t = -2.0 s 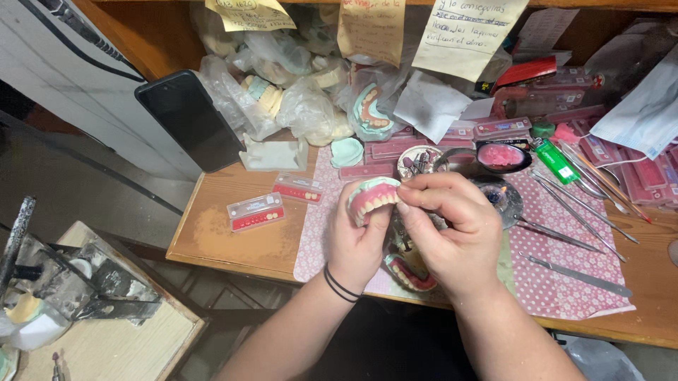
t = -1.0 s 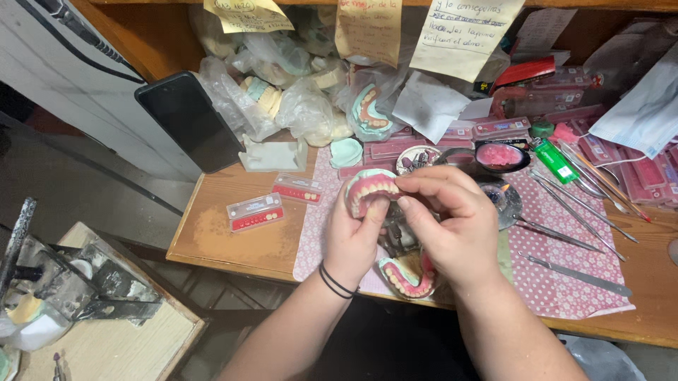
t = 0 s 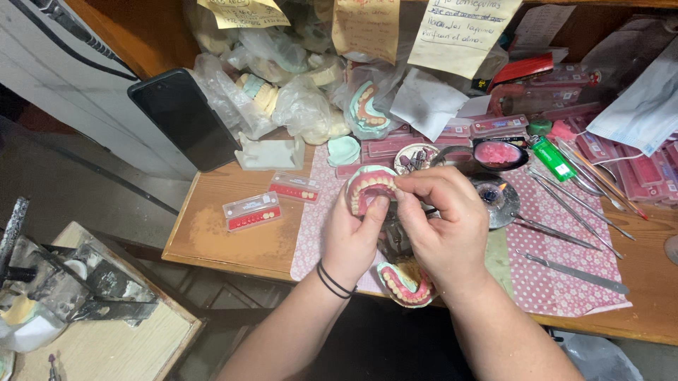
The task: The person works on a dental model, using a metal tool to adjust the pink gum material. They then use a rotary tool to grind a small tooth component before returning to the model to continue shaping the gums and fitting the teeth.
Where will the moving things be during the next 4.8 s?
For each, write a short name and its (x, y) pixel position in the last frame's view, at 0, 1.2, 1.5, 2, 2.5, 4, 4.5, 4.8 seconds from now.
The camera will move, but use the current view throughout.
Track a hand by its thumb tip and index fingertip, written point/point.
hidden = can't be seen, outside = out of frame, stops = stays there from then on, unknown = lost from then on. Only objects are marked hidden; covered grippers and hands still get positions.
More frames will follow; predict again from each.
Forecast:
dental model with pink wax gums on a metal articulator: (389, 230) (391, 228) (392, 231) (412, 252) (420, 259) stops
left hand: (382, 194)/(375, 188) (380, 191)/(370, 175) (381, 193)/(365, 162) (407, 239)/(419, 196) (413, 264)/(435, 224) (422, 300)/(439, 230) (423, 307)/(429, 222) (423, 308)/(431, 227)
right hand: (401, 187)/(396, 183) (466, 262)/(443, 211) (416, 300)/(430, 230) (412, 306)/(446, 212) (414, 312)/(436, 224) (424, 303)/(450, 257) (422, 307)/(456, 229) (421, 311)/(450, 236)

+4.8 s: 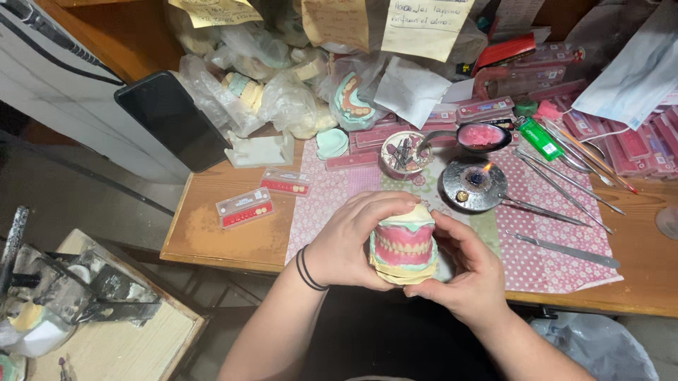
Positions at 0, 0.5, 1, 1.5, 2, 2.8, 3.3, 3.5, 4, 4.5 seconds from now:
dental model with pink wax gums on a metal articulator: (404, 244) (401, 247) (400, 247) (394, 244) (400, 248) (393, 220) (381, 195) (382, 191) (405, 215) (408, 219)
metal wax carving tool: (545, 212) (545, 212) (545, 212) (545, 212) (545, 212) (554, 201) (562, 193) (550, 191) (549, 191) (566, 162)
left hand: (409, 287)/(412, 207) (403, 290)/(407, 210) (403, 292)/(407, 209) (408, 282)/(385, 200) (413, 295)/(391, 201) (382, 252)/(374, 184) (338, 197)/(392, 173) (333, 183)/(382, 165) (378, 202)/(389, 170) (384, 209)/(391, 174)
right hand: (409, 292)/(436, 217) (410, 295)/(436, 223) (409, 295)/(436, 222) (390, 293)/(425, 219) (400, 322)/(435, 228) (590, 216)/(563, 199) (550, 183)/(540, 176) (561, 182)/(533, 179) (565, 181)/(542, 184) (572, 149)/(557, 156)

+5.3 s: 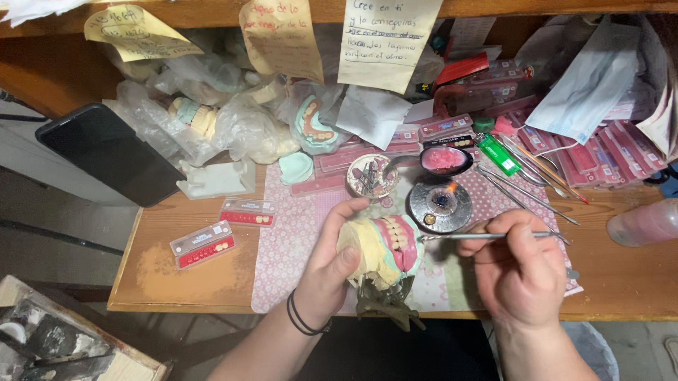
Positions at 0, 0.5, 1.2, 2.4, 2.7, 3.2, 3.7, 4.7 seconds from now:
metal wax carving tool: (487, 236) (473, 238) (524, 181) (484, 247) (479, 246) (532, 182) (529, 187) (546, 194)
right hand: (519, 227)/(495, 232) (496, 237)/(476, 234) (530, 169)/(510, 171) (499, 249)/(476, 244) (501, 248)/(478, 242) (539, 171)/(513, 171) (553, 177)/(522, 180) (558, 183)/(529, 182)

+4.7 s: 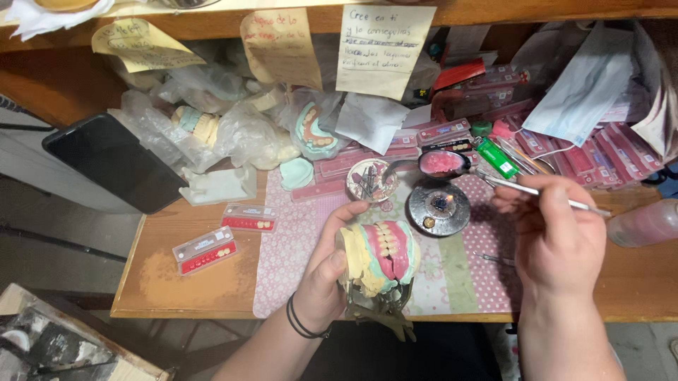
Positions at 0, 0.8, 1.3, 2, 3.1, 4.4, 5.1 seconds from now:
metal wax carving tool: (542, 195) (503, 222) (472, 238) (481, 244) (511, 206) (473, 240) (478, 246)
right hand: (553, 184)/(525, 183) (527, 215)/(496, 216) (493, 239)/(468, 233) (502, 244)/(477, 240) (523, 193)/(502, 196) (493, 239)/(471, 235) (501, 243)/(471, 239)

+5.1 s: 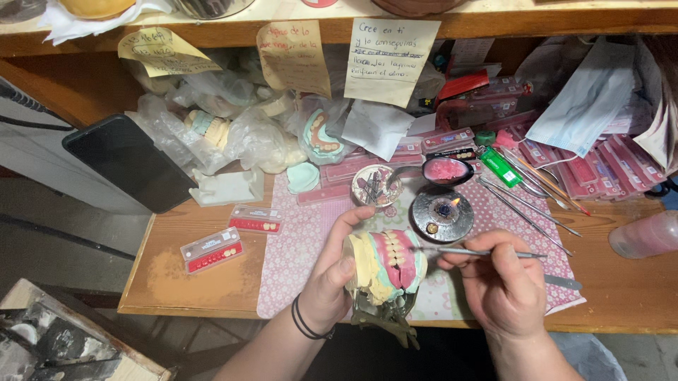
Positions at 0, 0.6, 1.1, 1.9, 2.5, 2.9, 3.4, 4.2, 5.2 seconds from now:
dental model with pink wax gums on a metal articulator: (386, 272) (385, 271) (384, 269) (382, 267) (381, 265) (383, 266) (361, 253) (351, 257) (347, 263)
metal wax carving tool: (479, 252) (483, 265) (487, 302) (468, 313) (510, 221) (516, 224) (512, 222) stops
left hand: (354, 264)/(372, 212) (354, 264)/(370, 212) (357, 263)/(367, 210) (355, 258)/(366, 210) (352, 258)/(363, 209) (354, 259)/(365, 208) (331, 272)/(342, 201) (373, 290)/(330, 228) (351, 318)/(333, 233)
right hand: (501, 250)/(472, 245) (505, 270)/(481, 260) (488, 313)/(459, 279) (473, 345)/(454, 303) (513, 211)/(495, 209) (520, 215)/(503, 216) (522, 212)/(502, 214) stops

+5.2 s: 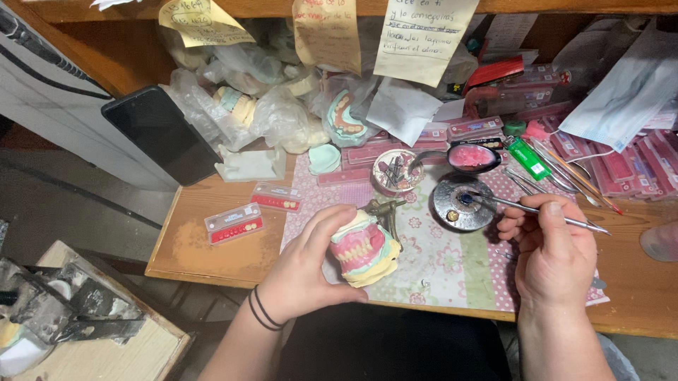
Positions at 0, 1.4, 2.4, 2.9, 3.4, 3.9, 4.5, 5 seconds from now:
dental model with pink wax gums on a metal articulator: (366, 246) (388, 234) stops
metal wax carving tool: (540, 213) (545, 210) (520, 235) (541, 210) (539, 212) (543, 219) (475, 254) (473, 253)
left hand: (366, 300)/(353, 215) (414, 293)/(360, 216) (414, 286)/(365, 216) (411, 287)/(363, 212) (412, 286)/(363, 211) (415, 285)/(366, 214) stops
right hand: (551, 201)/(528, 203) (570, 204)/(546, 207) (530, 239)/(506, 227) (548, 196)/(528, 200) (545, 199)/(525, 203) (548, 209)/(526, 209) (489, 256)/(468, 250) (491, 255)/(466, 251)

